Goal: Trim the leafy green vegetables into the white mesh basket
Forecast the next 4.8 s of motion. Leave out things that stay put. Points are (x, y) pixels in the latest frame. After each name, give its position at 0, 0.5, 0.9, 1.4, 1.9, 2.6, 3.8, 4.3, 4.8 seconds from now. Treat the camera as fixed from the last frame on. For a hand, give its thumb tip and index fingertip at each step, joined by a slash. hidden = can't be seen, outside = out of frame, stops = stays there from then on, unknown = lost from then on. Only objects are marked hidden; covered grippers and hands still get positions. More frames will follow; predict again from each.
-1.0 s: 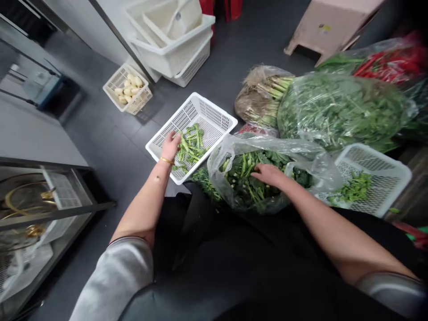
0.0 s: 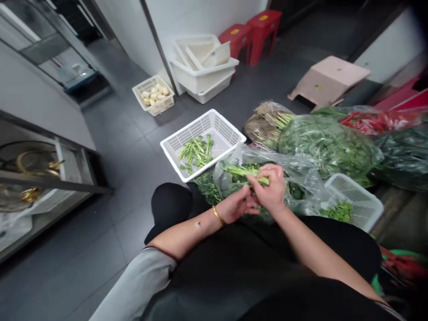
bunch of leafy green stalks: (246, 173) (217, 184) (192, 182) (198, 180) (183, 183) (194, 181) (201, 183) (173, 148) (213, 173)
left hand: (252, 189)/(263, 198) (226, 204)/(226, 193) (210, 193)/(207, 192) (210, 195)/(212, 195) (193, 198)/(194, 192) (206, 193)/(204, 191) (213, 200)/(213, 192) (185, 151)/(183, 154) (217, 196)/(223, 183)
right hand: (251, 178)/(257, 179) (222, 196)/(232, 192) (212, 195)/(216, 199) (210, 182)/(222, 191) (210, 201)/(213, 197) (210, 197)/(218, 203) (219, 182)/(225, 185) (262, 190)/(263, 186) (266, 185)/(264, 181)

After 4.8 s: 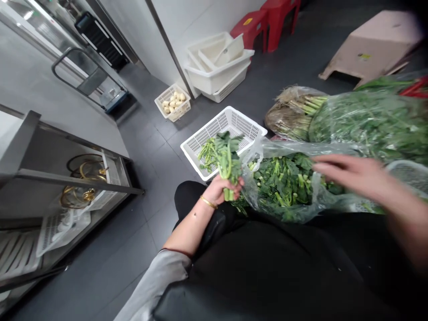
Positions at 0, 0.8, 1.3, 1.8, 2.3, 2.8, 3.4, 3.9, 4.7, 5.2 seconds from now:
bunch of leafy green stalks: (228, 166) (210, 168) (219, 170) (216, 173) (205, 172) (212, 174) (214, 160) (202, 133) (226, 171) (224, 170)
left hand: (233, 188)/(239, 176) (223, 182)/(220, 184) (231, 186)/(229, 185) (220, 177)/(223, 181) (216, 177)/(218, 176) (222, 182)/(221, 178) (229, 171)/(227, 170) (214, 141)/(213, 143) (225, 179)/(231, 184) (221, 178)/(227, 179)
right hand: (287, 175)/(286, 172) (227, 183)/(236, 188) (227, 180)/(239, 182) (227, 191)/(229, 193) (224, 196)/(226, 195) (224, 178)/(231, 184) (228, 165)/(236, 173) (231, 201)/(233, 191) (230, 187)/(240, 194) (235, 193)/(245, 193)

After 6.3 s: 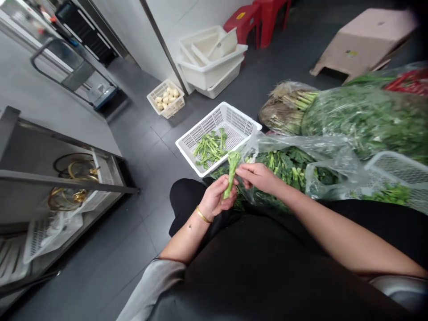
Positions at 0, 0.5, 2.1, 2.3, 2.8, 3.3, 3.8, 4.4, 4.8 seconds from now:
bunch of leafy green stalks: hidden hidden hidden (296, 171) (228, 163) (221, 163) (206, 164) (215, 167) (207, 166)
left hand: (233, 181)/(238, 183) (239, 180)/(235, 181) (238, 167)/(238, 168) (278, 199)/(281, 203) (246, 180)/(247, 174) (237, 180)/(238, 180) (221, 173)/(224, 175) (232, 179)/(230, 179) (221, 179)/(224, 177)
right hand: (237, 171)/(242, 182) (234, 174)/(239, 180) (306, 181)/(307, 178) (313, 171)/(314, 163) (252, 181)/(253, 177) (238, 167)/(246, 171) (234, 198)/(234, 198) (226, 173)/(235, 173) (234, 181)/(233, 183)

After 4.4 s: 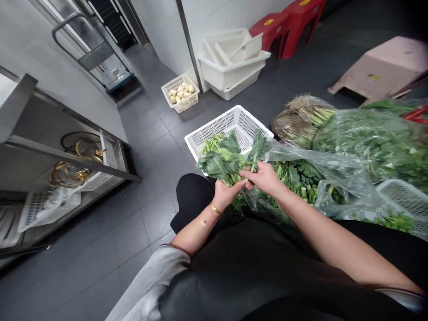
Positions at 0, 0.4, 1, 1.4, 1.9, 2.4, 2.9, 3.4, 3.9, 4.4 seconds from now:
bunch of leafy green stalks: (227, 167) (220, 164) (227, 166) (207, 163) (216, 161) (223, 155) (227, 162) (217, 162) (230, 167) (213, 165)
left hand: (244, 181)/(241, 180) (233, 179)/(234, 178) (239, 183)/(235, 179) (218, 169)/(219, 173) (230, 165)/(229, 169) (230, 169)/(231, 170) (241, 176)/(238, 179) (232, 174)/(231, 182) (234, 178)/(238, 185) (230, 176)/(230, 182)
right hand: (238, 174)/(246, 176) (247, 183)/(244, 185) (238, 186)/(245, 190) (238, 203)/(241, 201) (232, 197)/(236, 201) (242, 177)/(239, 174) (244, 184)/(248, 191) (241, 201)/(249, 198) (246, 176)/(239, 179) (242, 207)/(240, 196)

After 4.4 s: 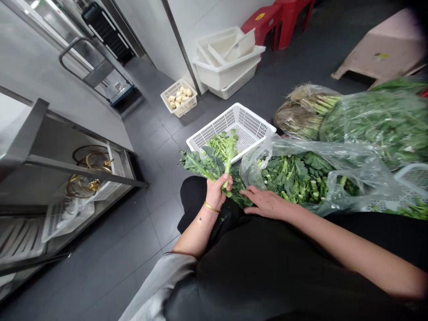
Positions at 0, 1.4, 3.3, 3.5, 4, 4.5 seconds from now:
bunch of leafy green stalks: (213, 166) (229, 170) (225, 162) (229, 160) (237, 166) (234, 170)
left hand: (231, 175)/(232, 181) (243, 181)/(243, 186) (241, 171)/(239, 176) (243, 171)/(241, 178) (249, 176)/(247, 183) (246, 180)/(244, 181)
right hand: (247, 205)/(244, 194) (246, 171)/(253, 181) (249, 178)/(251, 183) (243, 191)/(243, 191) (244, 175)/(248, 180) (246, 168)/(249, 172)

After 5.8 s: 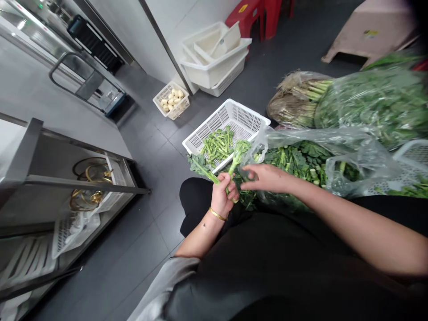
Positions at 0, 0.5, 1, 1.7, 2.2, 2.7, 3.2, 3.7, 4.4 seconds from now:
bunch of leafy green stalks: (222, 169) (227, 170) (234, 173) (237, 169) (230, 164) (233, 142) (230, 165) (227, 171) (220, 165)
left hand: (230, 174)/(231, 177) (233, 178)/(239, 182) (248, 181)/(251, 185) (253, 180)/(247, 183) (240, 164)/(243, 170) (245, 162)/(241, 160) (233, 173)/(237, 176) (228, 168)/(232, 175) (223, 171)/(230, 178)
right hand: (241, 185)/(247, 179) (246, 187)/(244, 180) (245, 166)/(253, 176) (253, 164)/(271, 176) unknown

